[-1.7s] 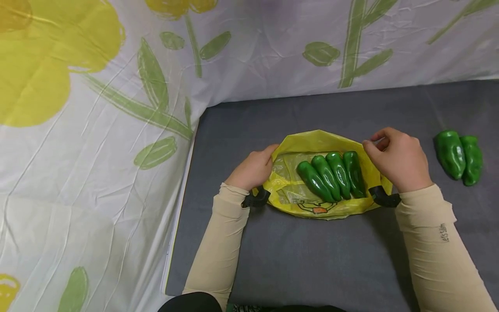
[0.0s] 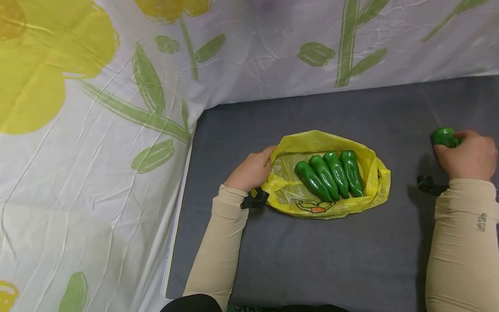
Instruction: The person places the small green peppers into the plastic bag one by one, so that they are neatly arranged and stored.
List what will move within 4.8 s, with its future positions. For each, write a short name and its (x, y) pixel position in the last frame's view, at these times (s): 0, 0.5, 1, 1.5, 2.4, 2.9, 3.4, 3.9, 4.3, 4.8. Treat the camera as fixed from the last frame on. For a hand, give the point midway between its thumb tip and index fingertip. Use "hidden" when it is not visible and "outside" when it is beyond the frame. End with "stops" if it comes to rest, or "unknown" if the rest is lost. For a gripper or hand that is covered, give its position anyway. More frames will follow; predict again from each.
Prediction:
plump green pepper: (447, 146) (439, 149) (433, 150) (428, 151) (411, 150) (392, 145) (379, 145) (357, 151) (335, 160) (312, 172)
right hand: (446, 140) (439, 145) (432, 147) (429, 147) (410, 145) (389, 139) (373, 137) (347, 146) (325, 156) (305, 170)

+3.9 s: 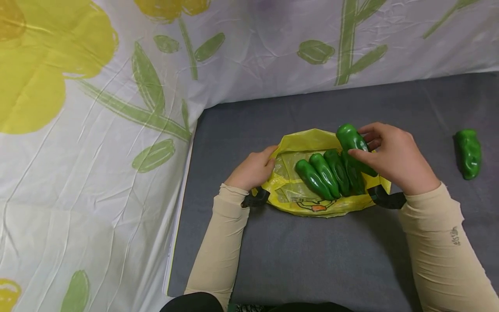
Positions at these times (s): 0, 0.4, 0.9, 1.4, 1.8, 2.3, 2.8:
plump green pepper: (356, 149) (335, 158) (313, 170) (303, 178) (299, 181) stops
right hand: (347, 144) (325, 155) (305, 169) (294, 177) (292, 179) (294, 183) (293, 178)

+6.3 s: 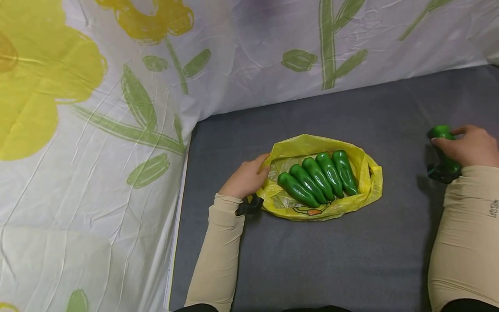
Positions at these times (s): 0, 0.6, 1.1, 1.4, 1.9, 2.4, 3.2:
slim green pepper: (446, 148) (432, 146) (412, 141) (400, 139) (373, 139) (338, 154) (295, 179)
right hand: (443, 135) (426, 135) (406, 131) (392, 127) (363, 129) (326, 147) (286, 176)

